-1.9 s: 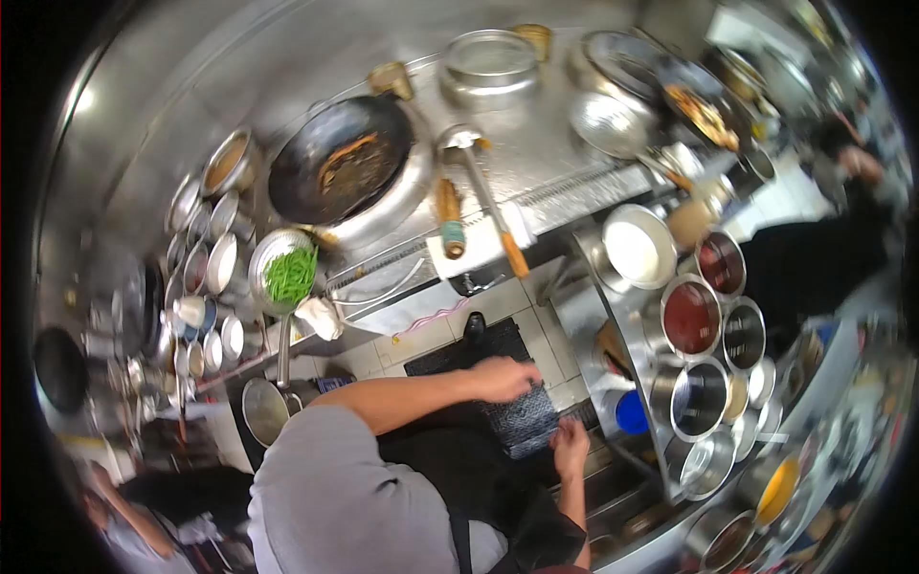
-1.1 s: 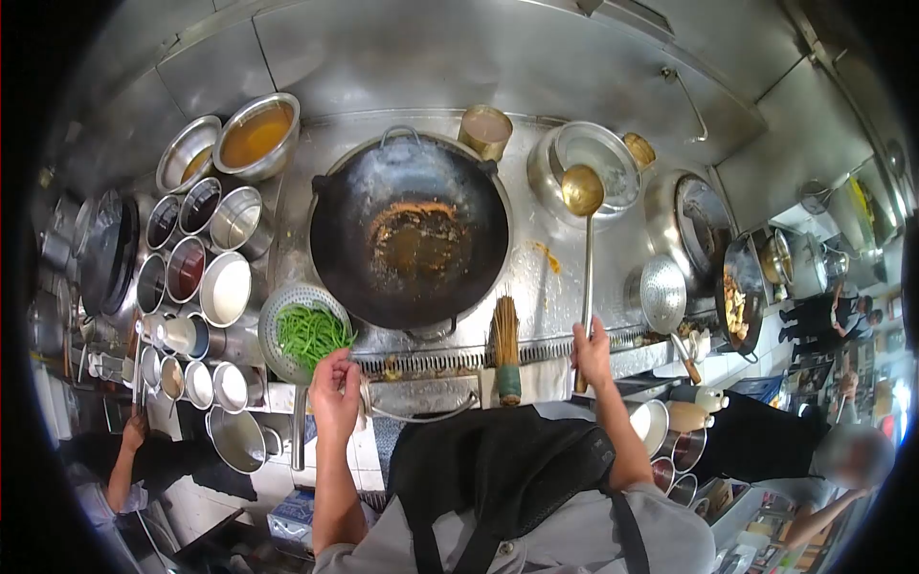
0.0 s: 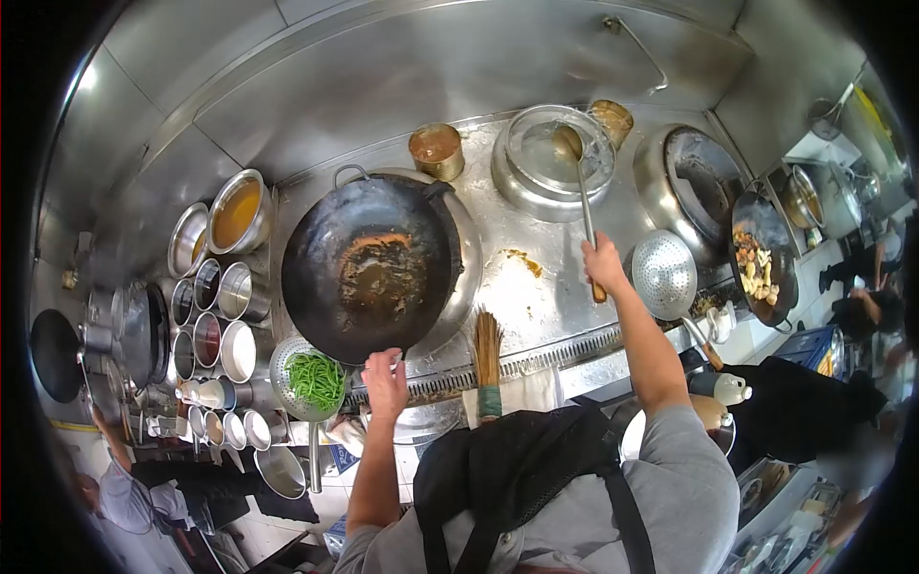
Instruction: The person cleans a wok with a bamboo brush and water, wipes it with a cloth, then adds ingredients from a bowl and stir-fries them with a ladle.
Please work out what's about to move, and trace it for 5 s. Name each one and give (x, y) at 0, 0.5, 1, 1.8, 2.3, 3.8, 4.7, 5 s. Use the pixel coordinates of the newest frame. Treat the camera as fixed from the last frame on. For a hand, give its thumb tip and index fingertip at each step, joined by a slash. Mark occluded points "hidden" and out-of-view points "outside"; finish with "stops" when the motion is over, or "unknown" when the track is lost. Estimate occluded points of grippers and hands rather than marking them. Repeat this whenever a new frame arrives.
long metal ladle with wooden handle: (584, 201) (536, 235) (594, 184) (559, 242) (600, 188) (236, 388) (234, 384) (243, 370)
bamboo wok brush with green band: (488, 364) (488, 364) (488, 364) (488, 364) (488, 364) (491, 358) (387, 258) (403, 278)
left hand: (402, 367)/(397, 352) (424, 240)/(416, 231) (402, 259)/(396, 242) (444, 223)/(436, 214) (402, 346)/(396, 347) (250, 394)/(240, 388) (267, 415)/(258, 416) (270, 412)/(264, 412)
right hand: (585, 245)/(591, 238) (591, 264)/(588, 267) (611, 256)/(618, 229) (616, 298)/(605, 281) (614, 251)/(622, 222) (453, 393)/(468, 362) (390, 299)/(376, 269) (399, 307)/(388, 280)

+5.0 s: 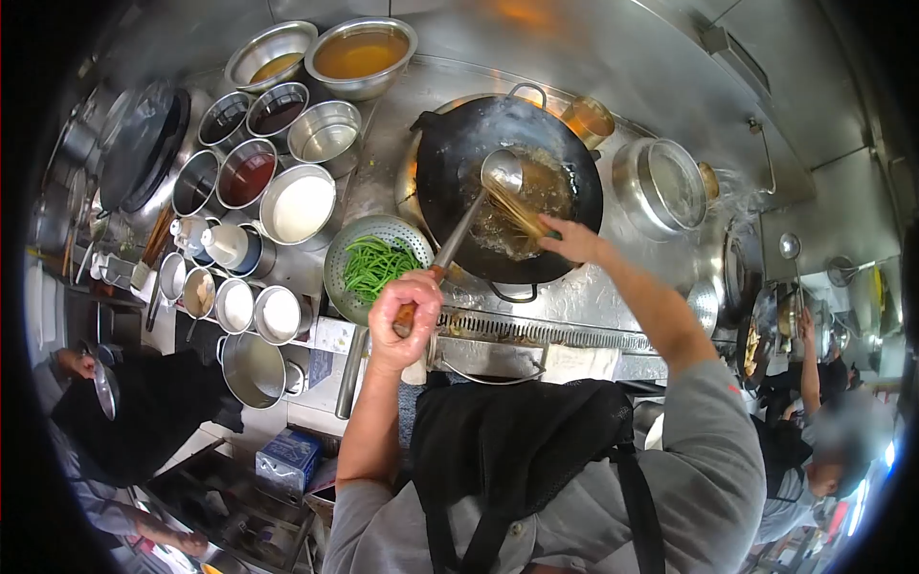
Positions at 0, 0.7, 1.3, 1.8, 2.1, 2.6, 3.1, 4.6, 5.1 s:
long metal ladle with wooden handle: (462, 230) (474, 238) (454, 237) (470, 214) (482, 202) (516, 202) (510, 232) (510, 224) (518, 227)
bamboo wok brush with green band: (523, 214) (531, 195) (536, 181) (535, 202) (540, 210) (571, 192) (560, 207) (599, 176) (575, 176)
left hand: (434, 302)/(428, 299) (416, 299)/(404, 294) (440, 276)/(433, 271) (438, 260)/(430, 254) (427, 253)/(419, 245) (450, 249)/(442, 243) (466, 321)/(464, 288) (471, 295)/(479, 298) (487, 294)/(497, 296)
right hand: (541, 241)/(537, 211) (548, 233)/(548, 202) (550, 219)/(558, 188) (548, 238)/(558, 214) (562, 240)/(563, 211) (576, 227)/(578, 199) (543, 226)/(540, 212) (598, 203)/(596, 175) (575, 227)/(581, 194)

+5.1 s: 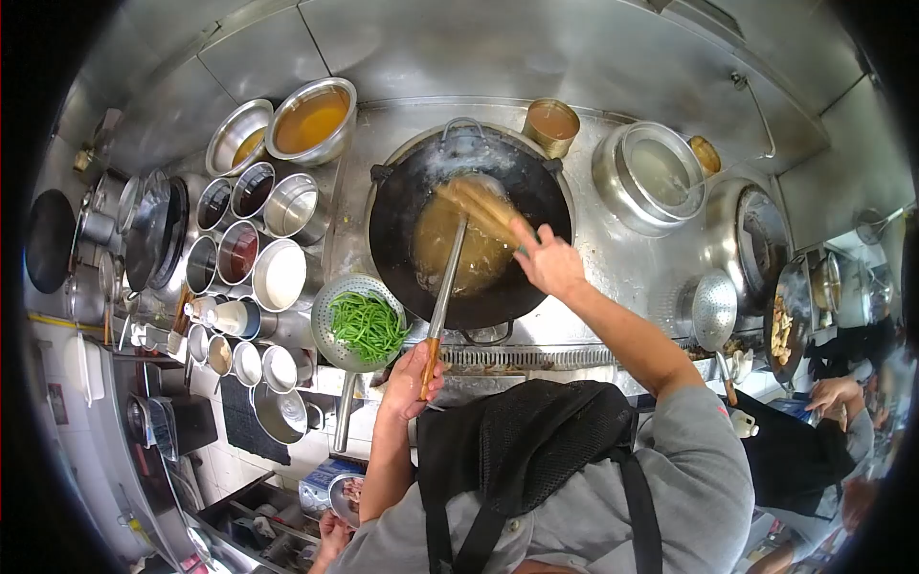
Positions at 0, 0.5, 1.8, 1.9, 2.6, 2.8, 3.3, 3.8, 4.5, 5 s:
long metal ladle with wooden handle: (451, 273) (453, 272) (448, 278) (455, 274) (444, 267) (448, 268) (457, 288) (464, 260) (536, 252) (545, 244)
bamboo wok brush with green band: (488, 212) (528, 199) (528, 162) (541, 142) (532, 266) (510, 232) (538, 168) (571, 180) (722, 151) (740, 182)
left hand: (424, 344)/(440, 342) (424, 352)/(435, 352) (423, 364)/(407, 337) (422, 359)/(410, 340) (421, 347)/(435, 348) (423, 347)/(436, 348) (413, 365)/(401, 346) (430, 389)/(435, 362) (460, 360)/(457, 326) (473, 364)/(467, 332)
right hand: (521, 256)/(521, 220) (556, 228)/(551, 197) (550, 201)/(552, 170) (562, 186)/(567, 153) (543, 317)/(557, 285) (528, 286)/(536, 252) (556, 205)/(563, 174) (611, 211)/(616, 166) (747, 203)/(752, 155) (752, 239)/(764, 201)

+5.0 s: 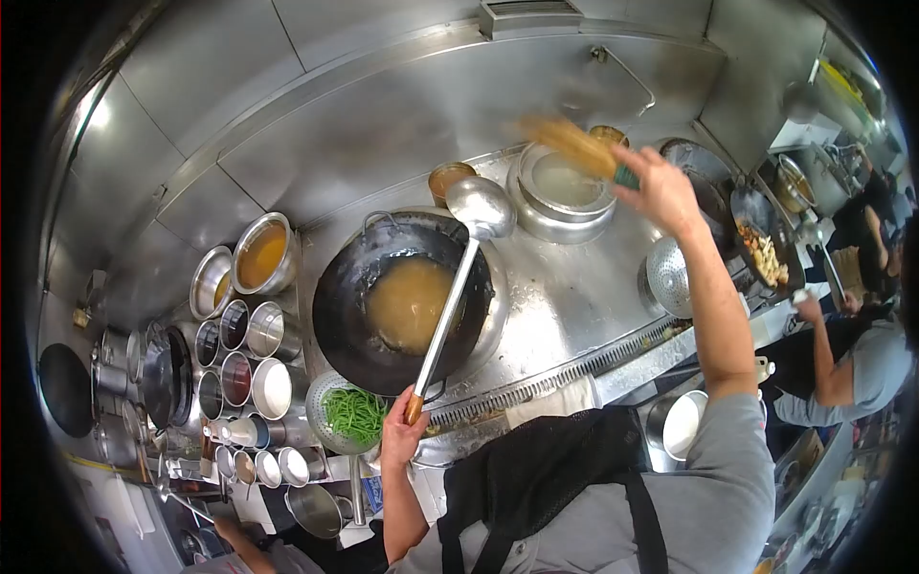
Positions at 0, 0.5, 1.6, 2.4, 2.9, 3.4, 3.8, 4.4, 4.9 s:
long metal ladle with wooden handle: (454, 294) (425, 349) (395, 365) (397, 339) (507, 345) (560, 377) (552, 365) (539, 365) (540, 372)
bamboo wok brush with green band: (582, 151) (550, 213) (413, 275) (463, 230) (635, 261) (683, 324) (658, 318) (583, 333) (516, 390)
left hand: (428, 415)/(415, 389) (421, 451)/(402, 430) (398, 449)/(396, 440) (385, 454)/(384, 428) (458, 465)/(456, 438) (513, 489)/(510, 460) (523, 473)/(514, 447) (552, 454)/(541, 432) (367, 459)/(360, 451)
right hand: (624, 193)/(616, 151) (596, 244)/(586, 206) (440, 291)/(433, 259) (526, 255)/(502, 220) (677, 293)/(665, 248) (709, 334)/(697, 303) (683, 331)/(679, 298) (590, 367)/(601, 347) (533, 395)/(545, 375)

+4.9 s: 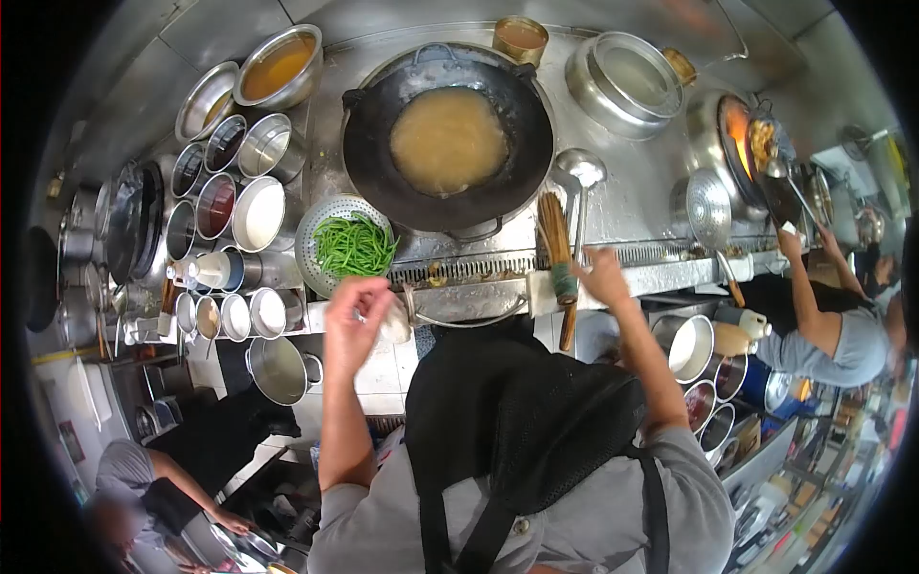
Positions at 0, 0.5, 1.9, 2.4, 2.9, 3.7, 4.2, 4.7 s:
bamboo wok brush with green band: (557, 247) (557, 247) (555, 241) (511, 143) (437, 148) (402, 151) (395, 156) (504, 135)
crumpled white cloth: (393, 321) (393, 321) (389, 313) (411, 284) (463, 232) (437, 235) (444, 241) (435, 238)

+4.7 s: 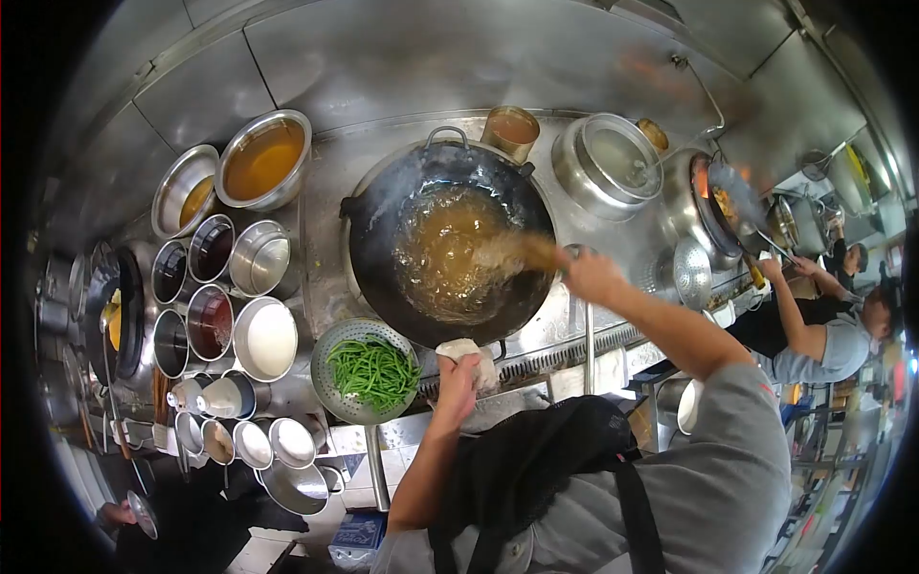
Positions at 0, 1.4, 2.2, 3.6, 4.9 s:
bamboo wok brush with green band: (526, 254) (515, 292) (431, 226) (627, 304) (620, 236)
large black wok: (452, 247) (464, 245) (445, 248) (488, 261) (487, 245)
crumpled white cloth: (468, 363) (465, 365) (462, 362) (496, 384) (479, 364)
left hand: (473, 357)/(464, 343) (469, 357)/(465, 348) (466, 358)/(460, 345) (502, 374)/(497, 366) (487, 357)/(471, 340)
right hand: (558, 280)/(549, 252) (538, 305)/(527, 283) (448, 266)/(456, 234) (631, 352)/(628, 323) (622, 287)/(633, 256)

